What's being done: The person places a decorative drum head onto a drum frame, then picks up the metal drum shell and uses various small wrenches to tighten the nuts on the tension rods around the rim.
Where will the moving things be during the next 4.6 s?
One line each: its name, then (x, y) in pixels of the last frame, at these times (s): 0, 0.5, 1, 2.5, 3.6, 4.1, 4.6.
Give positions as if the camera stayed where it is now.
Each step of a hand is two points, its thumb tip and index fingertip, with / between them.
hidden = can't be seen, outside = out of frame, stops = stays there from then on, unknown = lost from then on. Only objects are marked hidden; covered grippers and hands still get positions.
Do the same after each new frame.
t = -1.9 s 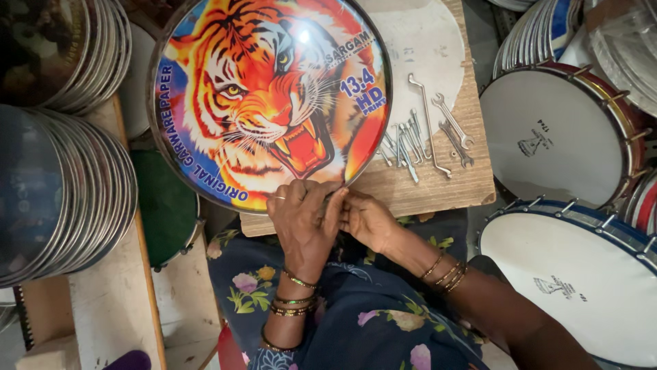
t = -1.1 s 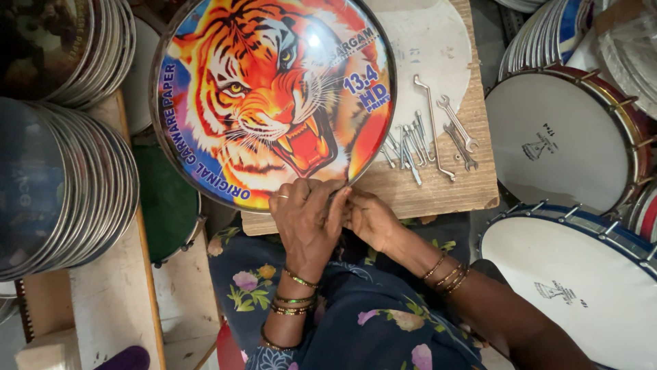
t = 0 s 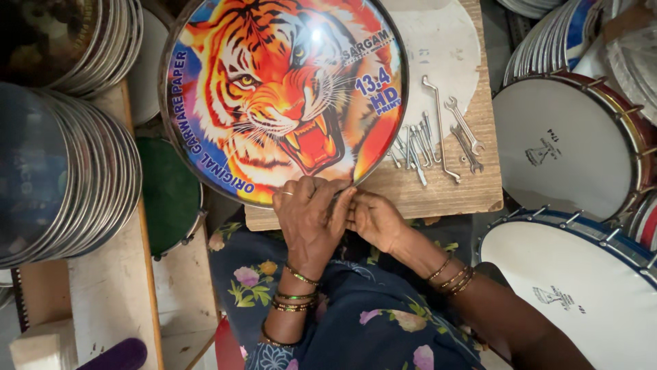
steel drum with tiger-print head: (283, 92) (284, 92) (292, 87) (291, 102) (346, 187) (313, 138) (346, 104)
left hand: (352, 192)/(344, 182) (352, 193)/(343, 184) (311, 191)/(310, 178) (195, 142)/(213, 132) (302, 248)/(336, 239) (287, 223)/(353, 220) (299, 255)/(273, 226)
right hand: (354, 192)/(341, 195) (353, 191)/(341, 193) (348, 190)/(343, 193) (396, 146)/(395, 130) (348, 147)/(343, 117) outside/(272, 8) outside

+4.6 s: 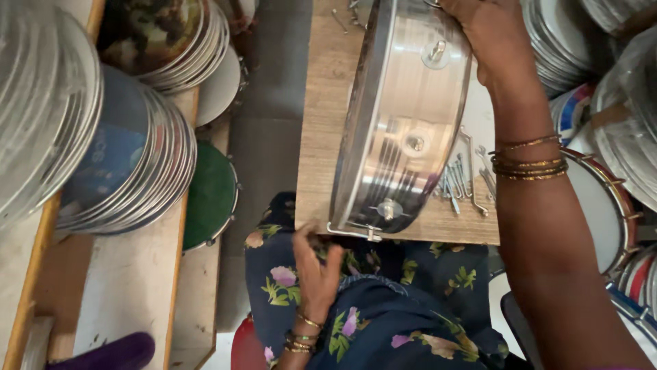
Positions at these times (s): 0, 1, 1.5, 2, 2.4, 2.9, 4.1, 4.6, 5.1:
steel drum with tiger-print head: (402, 115) (399, 127) (377, 129) (381, 133) (400, 99) (386, 82) (378, 89) (381, 103) (386, 111)
hooked metal tension rod: hidden hidden hidden hidden hidden (462, 166) (460, 144) (455, 97) (438, 75)
left hand: (342, 242)/(312, 220) (378, 230)/(292, 194) (389, 225)/(292, 177) (400, 221)/(274, 167) (431, 181)/(338, 111) (416, 152)/(327, 75) (403, 154)/(311, 78) (404, 187)/(310, 118) (406, 200)/(315, 131)
right hand: outside (476, 27)/(470, 27) (445, 25)/(424, 34) (365, 104)/(357, 71) (388, 90)/(376, 62) (454, 165)/(450, 158) (468, 160)/(457, 155) (508, 82)/(486, 69) (473, 69)/(438, 49)

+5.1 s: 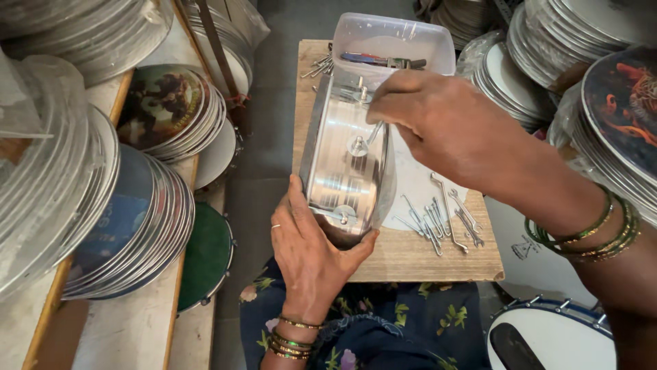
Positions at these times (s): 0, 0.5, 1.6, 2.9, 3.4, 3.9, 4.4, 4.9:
steel drum with tiger-print head: (347, 159) (349, 165) (348, 167) (348, 181) (350, 183) (350, 186) (353, 194) (358, 195)
hooked metal tension rod: (375, 132) (382, 126) (333, 147) (342, 178) (347, 179) (347, 180) (352, 185) (352, 186)
left hand: (373, 231)/(291, 178) (375, 238)/(293, 185) (382, 242)/(298, 190) (340, 200)/(293, 158) (341, 203)/(294, 163) (343, 203)/(299, 159) (343, 215)/(303, 169) (347, 209)/(303, 163)
right hand: (399, 126)/(372, 115) (400, 117)/(394, 94) (366, 152)/(364, 141) (382, 171)/(375, 166) (392, 171)/(390, 154) (379, 162)/(399, 120) (380, 148)/(404, 112) (386, 157)/(403, 123)

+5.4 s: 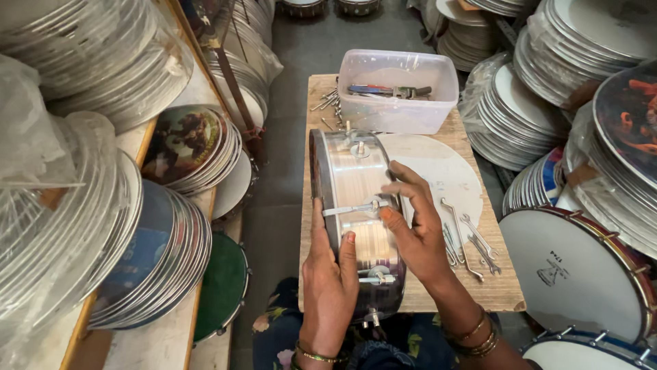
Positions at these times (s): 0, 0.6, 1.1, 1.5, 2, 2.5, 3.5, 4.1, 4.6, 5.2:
steel drum with tiger-print head: (359, 219) (357, 217) (355, 216) (355, 215) (351, 212) (351, 215) (345, 207) (342, 202) (339, 225) (355, 230)
hooked metal tension rod: (353, 209) (351, 208) (350, 205) (350, 207) (344, 204) (343, 205) (334, 200) (334, 197) (339, 276) (361, 306)
left hand: (349, 237)/(314, 199) (347, 235)/(307, 200) (347, 234)/(316, 207) (347, 235)/(314, 206) (343, 235)/(312, 207) (341, 235)/(309, 205) (333, 234)/(298, 204) (336, 236)/(300, 205) (322, 223)/(277, 195) (329, 256)/(299, 227)
right hand: (382, 210)/(381, 198) (380, 204)/(378, 197) (379, 212)/(380, 198) (381, 210)/(380, 198) (370, 209)/(369, 194) (371, 203)/(369, 197) (380, 266)/(379, 260) (381, 258)/(379, 252) (376, 342)/(377, 327) (435, 244)/(433, 235)

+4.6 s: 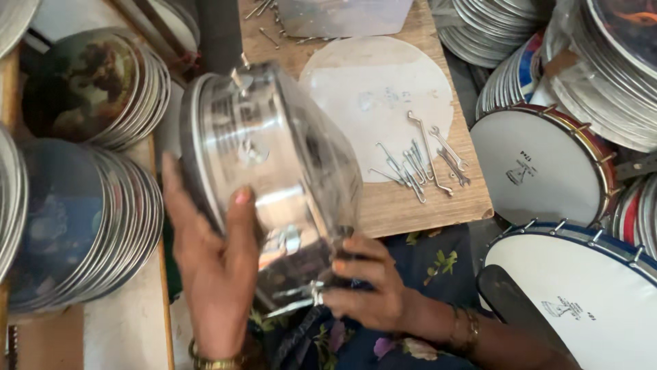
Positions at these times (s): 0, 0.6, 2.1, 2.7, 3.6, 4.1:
steel drum with tiger-print head: (269, 185) (289, 191) (287, 222) (294, 219) (293, 213) (298, 209)
hooked metal tension rod: (275, 250) (301, 286) (314, 305) (326, 317) (323, 306) (325, 307)
hooked metal tension rod: hidden (401, 167) (284, 225) (315, 236) (345, 198) (301, 207)
left hand: (236, 191)/(172, 158) (253, 231)/(213, 197) (267, 251)/(224, 213) (288, 259)/(234, 215) (281, 250)/(230, 208) (293, 250)/(226, 206)
right hand: (332, 309)/(330, 295) (405, 179)/(403, 169) (297, 222)/(303, 190) (356, 234)/(351, 209) (387, 208)/(388, 198) (351, 209)/(348, 207)

